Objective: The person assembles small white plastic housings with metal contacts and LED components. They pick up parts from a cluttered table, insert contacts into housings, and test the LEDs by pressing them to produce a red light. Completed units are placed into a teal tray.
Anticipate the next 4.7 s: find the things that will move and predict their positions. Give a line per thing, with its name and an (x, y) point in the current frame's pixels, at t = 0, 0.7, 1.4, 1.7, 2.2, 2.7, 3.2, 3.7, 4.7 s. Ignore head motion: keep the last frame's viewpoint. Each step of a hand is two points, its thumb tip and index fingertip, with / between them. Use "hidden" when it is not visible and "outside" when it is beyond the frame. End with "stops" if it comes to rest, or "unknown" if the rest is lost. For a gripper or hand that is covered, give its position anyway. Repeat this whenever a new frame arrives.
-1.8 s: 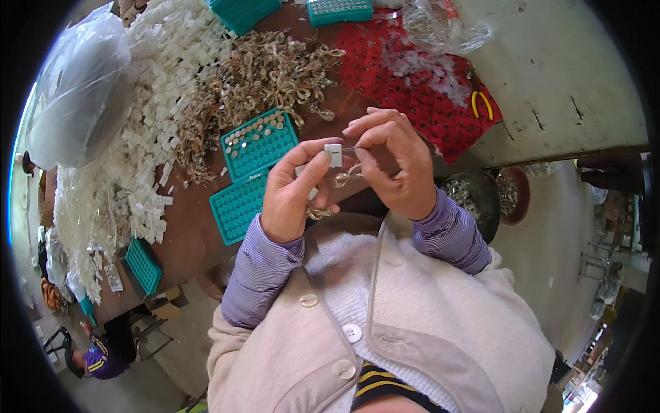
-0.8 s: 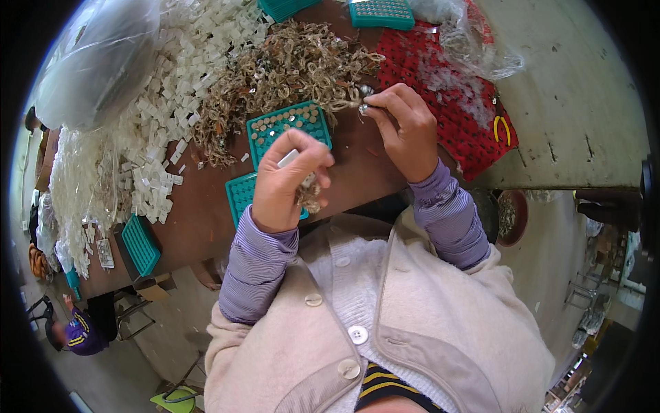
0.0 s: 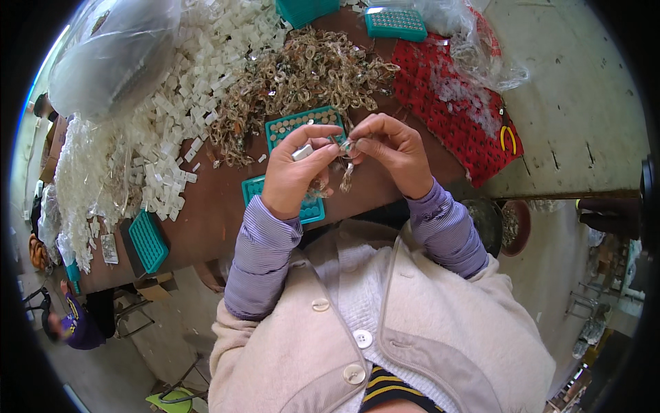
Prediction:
white plastic LED housing: (302, 153) (294, 165) (193, 190) (207, 193) (245, 200) (252, 206) (270, 211) (270, 193) (252, 186)
white plastic LED housing: hidden hidden hidden (197, 170) (282, 162) (278, 172) (290, 182) (297, 169) (275, 150)
coiled LED wire with contact: (346, 167) (378, 147) (308, 181) (305, 182) (299, 195) (298, 207) hidden hidden (290, 181)
left hand: (334, 148)/(337, 130) (329, 156)/(327, 139) (206, 180)/(194, 165) (188, 173)/(189, 165) (276, 180)/(251, 147) (283, 190)/(271, 177) (300, 197)/(292, 184) (296, 177)/(296, 174) (267, 163)/(274, 150)
right hand: (358, 141)/(351, 134) (353, 159)/(362, 149) (329, 180)/(323, 177) (323, 181)/(320, 179) (306, 175)/(302, 177) (299, 186)/(301, 188) (320, 185)/(321, 185) (324, 178)/(334, 175) (311, 144)/(307, 137)

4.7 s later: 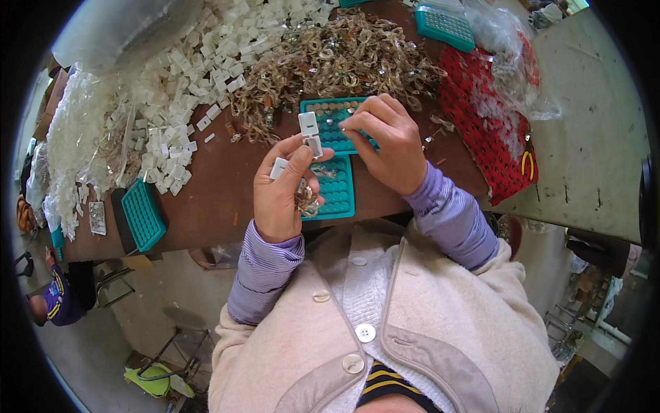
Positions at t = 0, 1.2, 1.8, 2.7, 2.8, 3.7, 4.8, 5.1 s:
white plastic LED housing: (278, 169) (287, 176) (327, 185) (386, 151) (375, 148) (436, 173) (468, 152) (442, 155)
white plastic LED housing: (310, 134) (316, 143) (370, 159) (418, 147) (406, 142) (467, 170) (491, 158) (476, 165)
coiled LED wire with contact: (325, 171) (327, 180) (367, 176) (424, 172) (413, 158) hidden (484, 189) (460, 194)
left hand: (302, 147)/(307, 133) (321, 164)/(315, 145) (358, 177)/(363, 164) (413, 145)/(412, 143) (402, 141)/(402, 136) (466, 180)/(466, 151) (485, 146)/(486, 157) (461, 150)/(462, 161)
right hand: (351, 134)/(349, 127) (335, 151)/(345, 145) (382, 166)/(384, 148) (478, 144)/(480, 137) (496, 130)/(499, 126) (480, 164)/(482, 162) (513, 163)/(514, 166) (490, 168)/(496, 170)

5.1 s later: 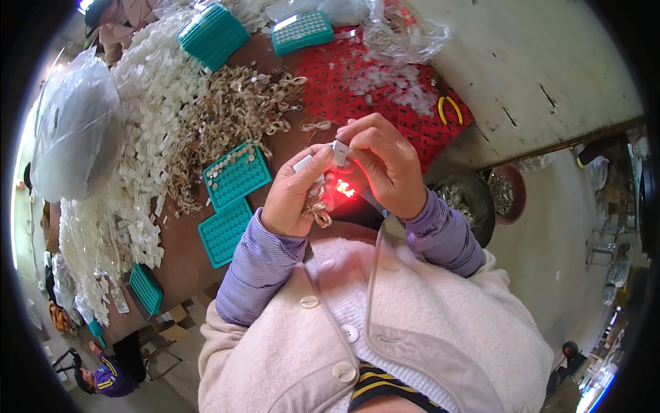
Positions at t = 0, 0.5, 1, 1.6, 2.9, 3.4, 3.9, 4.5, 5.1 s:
white plastic LED housing: (303, 163) (275, 204) (231, 206) (237, 221) (180, 235) (204, 239) (228, 237) (231, 224) (211, 223)
white plastic LED housing: (340, 153) (306, 196) (242, 198) hidden hidden hidden hidden hidden hidden
white plastic LED housing: hidden hidden hidden hidden (198, 206) (219, 209) (238, 210) (243, 194) (220, 189)
coiled LED wire with contact: (316, 126) (316, 126) (298, 146) (284, 211) (213, 213) (263, 247) (266, 238) (269, 227) (248, 215)
left hand: (319, 148)/(334, 155) (299, 198)/(304, 197) (221, 177)/(253, 175) (261, 201)/(259, 195) (198, 216)/(195, 202) (231, 224)/(217, 215) (250, 218)/(241, 207) (247, 207)/(249, 202) (216, 203)/(228, 193)
right hand: (352, 148)/(357, 147) (311, 202)/(316, 195) (311, 144)/(304, 136) (280, 197)/(270, 194) (220, 211)/(220, 209) (238, 226)/(242, 227) (266, 211)/(266, 209) (260, 203)/(258, 199) (261, 158)/(259, 155)

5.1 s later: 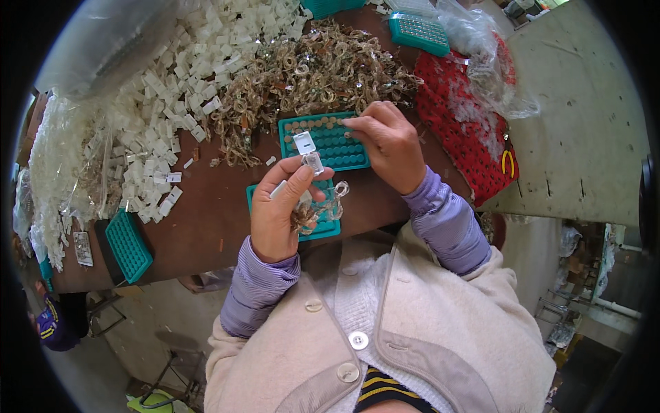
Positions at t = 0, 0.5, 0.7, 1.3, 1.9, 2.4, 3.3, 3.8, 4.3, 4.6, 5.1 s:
white plastic LED housing: (278, 190) (308, 199) (322, 201) (308, 197) (291, 192) (294, 193) (340, 208) (351, 206) (357, 171) (368, 191) (392, 211)
white plastic LED housing: (308, 153) (344, 158) (362, 161) (346, 163) (319, 156) (324, 155) (385, 196) (391, 188) (387, 156) (399, 181) (428, 207)
coiled LED wire with contact: (336, 196) (357, 209) (366, 210) (361, 204) (337, 192) (336, 189) (383, 223) (407, 215) (407, 180) (409, 202) (426, 240)
left hand: (302, 168)/(313, 160) (337, 184)/(337, 162) (358, 192)/(355, 166) (343, 185)/(343, 168) (323, 176)/(317, 160) (329, 179)/(321, 161) (374, 201)/(377, 188) (385, 196)/(384, 191) (389, 163)/(391, 154) (397, 182)/(399, 167) (421, 209)/(422, 201)
right hand: (357, 137)/(357, 132) (363, 175)/(372, 170) (376, 178)/(385, 173) (376, 169)/(374, 158) (359, 126)/(355, 122) (354, 152)/(358, 149) (405, 196)/(416, 189) (404, 209)/(423, 208) (433, 201)/(452, 174) (439, 210)/(447, 196) (438, 213)/(450, 211)

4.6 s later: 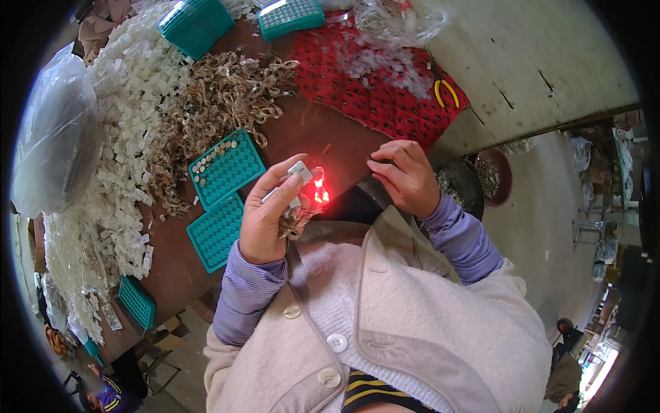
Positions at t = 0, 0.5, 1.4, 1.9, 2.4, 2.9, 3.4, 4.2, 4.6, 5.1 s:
white plastic LED housing: (270, 195) (285, 208) (235, 190) (224, 186) (204, 205) (215, 207) (59, 242) hidden hidden hidden
white plastic LED housing: (299, 172) (321, 189) (260, 172) (248, 191) (215, 197) (221, 196) hidden hidden hidden hidden
white plastic LED housing: hidden hidden hidden hidden hidden hidden hidden (147, 228) (209, 198) (224, 216)
coiled LED wire with contact: (320, 188) (341, 222) (277, 202) (272, 197) hidden hidden hidden hidden hidden hidden
coiled LED wire with contact: hidden hidden hidden (278, 112) (236, 170) (236, 178) (238, 193) (273, 202) (247, 218) (282, 247)
left hand: (291, 175)/(300, 158) (313, 194)/(321, 183) (247, 169)/(260, 173) (230, 160)/(251, 164) (229, 179)/(222, 174) (237, 183)/(233, 182) (68, 220)/(66, 230) (151, 238)/(146, 232) (219, 216)/(208, 204) (238, 232)/(221, 220)
right hand: (374, 179)/(373, 162) (335, 191)/(342, 185) (275, 154)/(277, 143) (304, 112)/(297, 103) (246, 167)/(212, 135) (244, 178)/(244, 172) (248, 187)/(244, 189) (271, 193)/(269, 198) (242, 206)/(239, 208) (246, 224)/(251, 229)

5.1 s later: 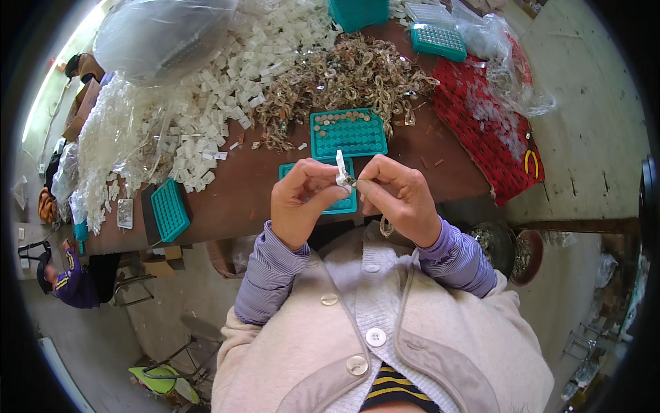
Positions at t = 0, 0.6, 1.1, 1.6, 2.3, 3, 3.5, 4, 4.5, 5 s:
white plastic LED housing: (341, 170) (343, 179) (359, 178) (354, 170) (360, 181) (350, 173) (347, 140) (324, 126) (325, 135) (327, 136)
coiled LED wire with contact: (384, 221) (376, 231) hidden hidden (383, 225) (372, 195) (363, 172) (348, 153) (349, 164) hidden
left hand: (342, 191)/(335, 172) (340, 199)/(334, 182) (362, 194)/(356, 186) (356, 178)/(359, 173) (358, 191)/(361, 192) (353, 184)/(356, 180) (341, 152)/(349, 146) (316, 137)/(329, 131) (316, 144)/(329, 139) (315, 146)/(324, 136)
right hand: (360, 187)/(363, 193) (359, 201)/(363, 199) (382, 195)/(388, 193) (383, 186)/(389, 181) (381, 194)/(382, 188) (377, 193)/(385, 190) (371, 160)/(374, 149) (380, 112)/(376, 107) (377, 115)/(376, 111) (371, 123)/(370, 120)

